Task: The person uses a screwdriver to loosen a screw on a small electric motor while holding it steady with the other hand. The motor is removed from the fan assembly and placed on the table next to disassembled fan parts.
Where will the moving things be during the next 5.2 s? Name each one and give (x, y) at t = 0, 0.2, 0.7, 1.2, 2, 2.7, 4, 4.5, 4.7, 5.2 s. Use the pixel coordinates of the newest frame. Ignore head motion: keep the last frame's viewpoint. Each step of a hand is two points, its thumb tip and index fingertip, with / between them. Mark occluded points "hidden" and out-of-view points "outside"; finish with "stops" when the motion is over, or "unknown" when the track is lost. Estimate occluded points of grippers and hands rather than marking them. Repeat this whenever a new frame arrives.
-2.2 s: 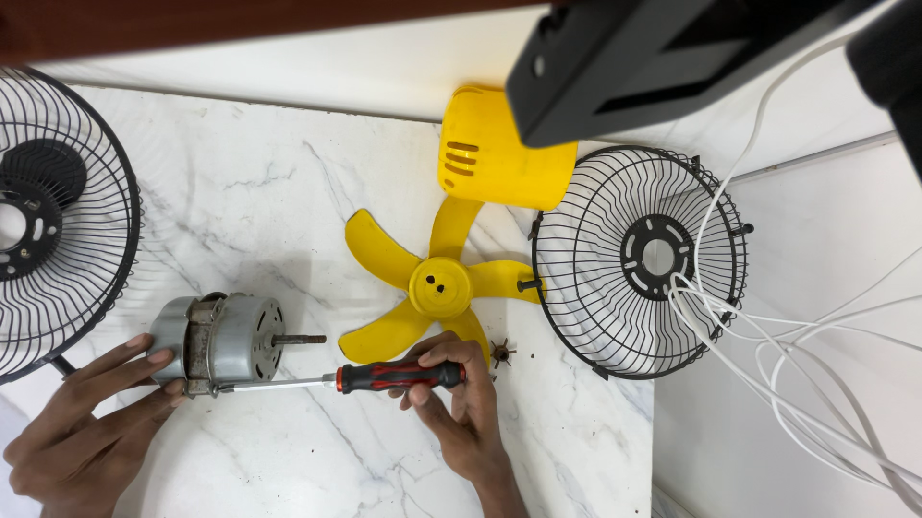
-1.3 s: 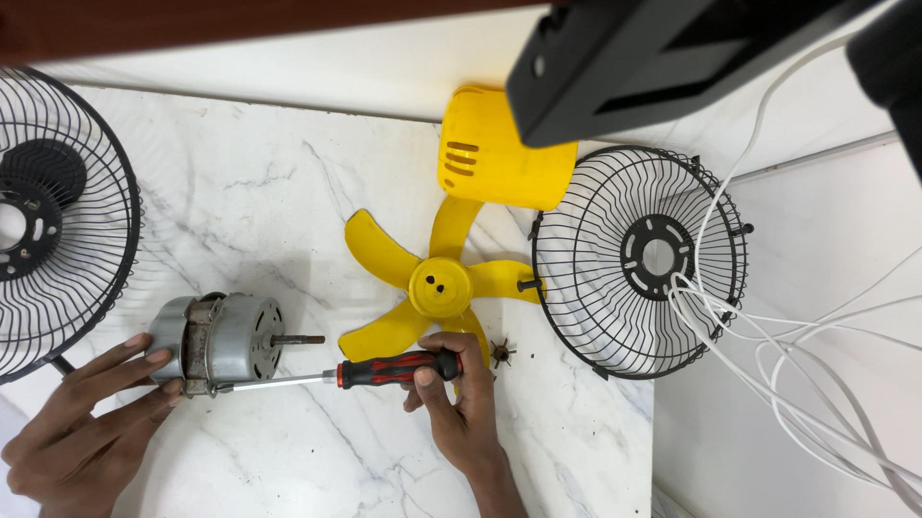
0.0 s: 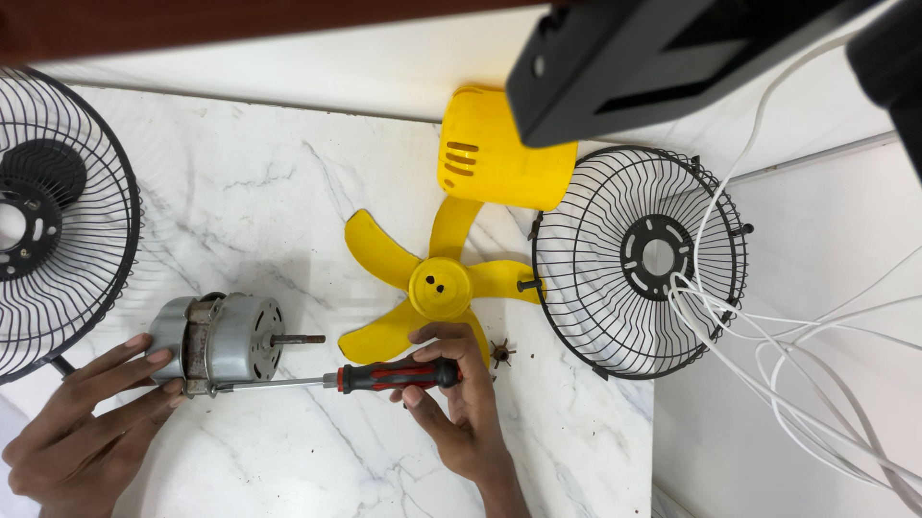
right hand: (414, 395)/(427, 364) (418, 373)/(421, 349) (401, 388)/(419, 355) (403, 406)/(424, 371) (407, 392)/(437, 353) (402, 399)/(425, 363) (398, 398)/(418, 366) (393, 390)/(418, 358) (395, 394)/(422, 358) (394, 385)/(411, 351)

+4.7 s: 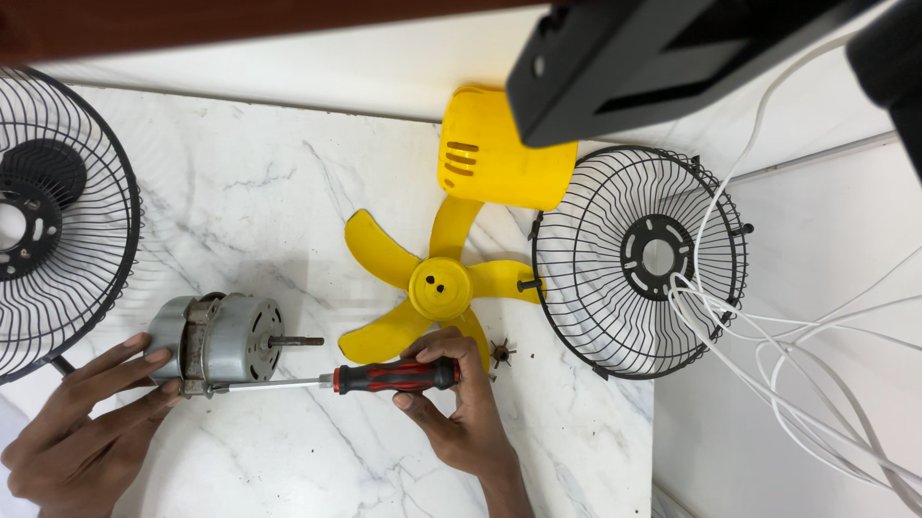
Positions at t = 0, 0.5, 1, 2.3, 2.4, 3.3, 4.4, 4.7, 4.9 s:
right hand: (395, 393)/(422, 358) (394, 385)/(411, 351) (402, 395)/(423, 360) (403, 376)/(418, 355) (404, 394)/(429, 365) (427, 372)/(427, 359) (408, 374)/(424, 353) (405, 377)/(425, 344) (402, 398)/(425, 366)

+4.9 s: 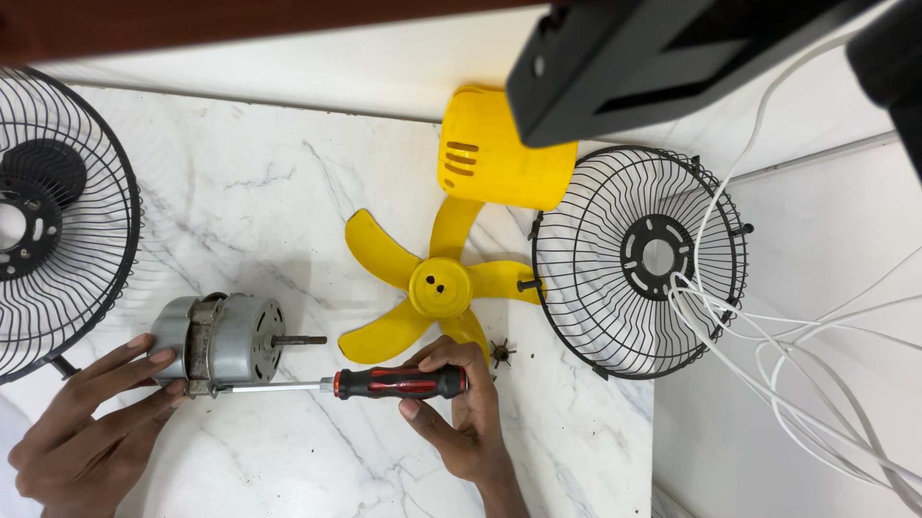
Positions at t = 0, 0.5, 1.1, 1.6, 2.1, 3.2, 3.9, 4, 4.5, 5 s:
right hand: (402, 398)/(425, 366) (412, 368)/(419, 354) (413, 385)/(427, 354) (407, 382)/(422, 352) (414, 389)/(431, 353) (415, 373)/(427, 347) (407, 378)/(420, 350) (401, 371)/(415, 349) (403, 401)/(418, 374) (400, 396)/(412, 366)

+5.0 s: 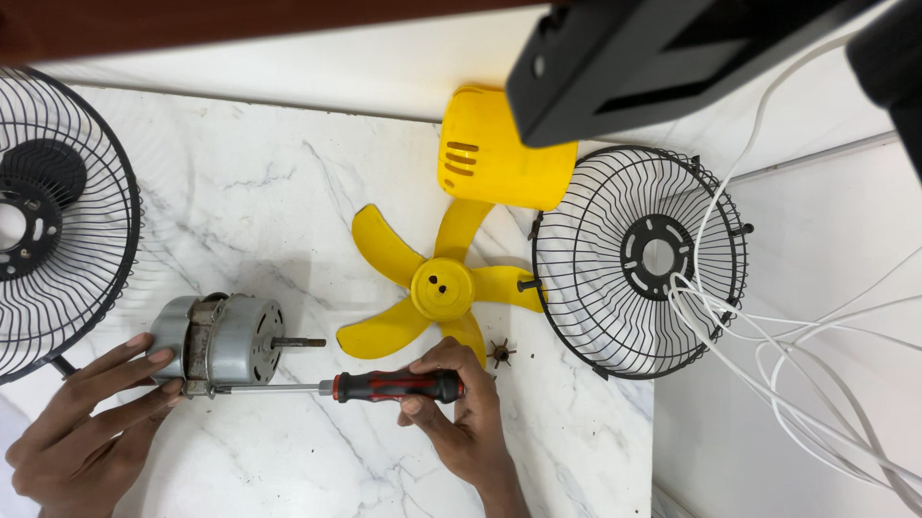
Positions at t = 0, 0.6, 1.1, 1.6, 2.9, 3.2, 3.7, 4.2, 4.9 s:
left hand: (176, 397)/(168, 388) (182, 399)/(165, 407) (181, 398)/(172, 386) (179, 401)/(170, 391) (175, 395)/(167, 390) (175, 393)/(168, 389) (174, 391)/(164, 387) (176, 391)/(169, 391) (174, 385)/(165, 384)
right hand: (400, 396)/(411, 366) (410, 402)/(429, 365) (392, 395)/(415, 362) (398, 388)/(414, 358) (405, 398)/(422, 370) (407, 397)/(423, 360) (389, 394)/(409, 361) (402, 390)/(424, 350) (395, 388)/(413, 357)

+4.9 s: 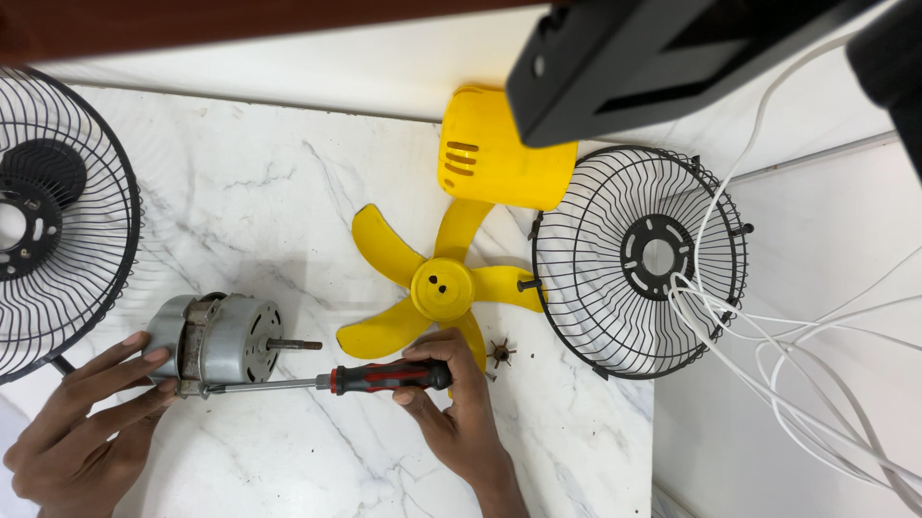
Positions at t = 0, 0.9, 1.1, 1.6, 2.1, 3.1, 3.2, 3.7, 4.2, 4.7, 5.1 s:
right hand: (394, 387)/(412, 356) (395, 407)/(415, 370) (390, 387)/(410, 366) (402, 383)/(415, 364) (404, 409)/(423, 375) (403, 408)/(415, 374) (408, 388)/(419, 363) (398, 386)/(411, 358) (397, 411)/(418, 375) (401, 393)/(412, 365) (408, 376)/(412, 361)

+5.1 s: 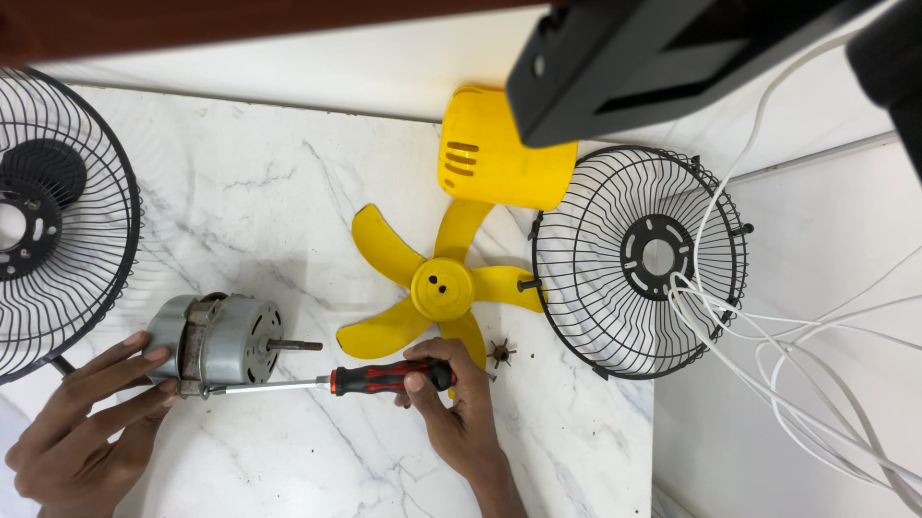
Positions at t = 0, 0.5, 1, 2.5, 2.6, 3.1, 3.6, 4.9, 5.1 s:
right hand: (408, 376)/(412, 361) (407, 375)/(417, 364) (402, 396)/(419, 376) (387, 397)/(399, 366) (392, 395)/(406, 364) (405, 413)/(422, 378) (400, 394)/(412, 367) (393, 391)/(407, 362) (402, 395)/(417, 359)

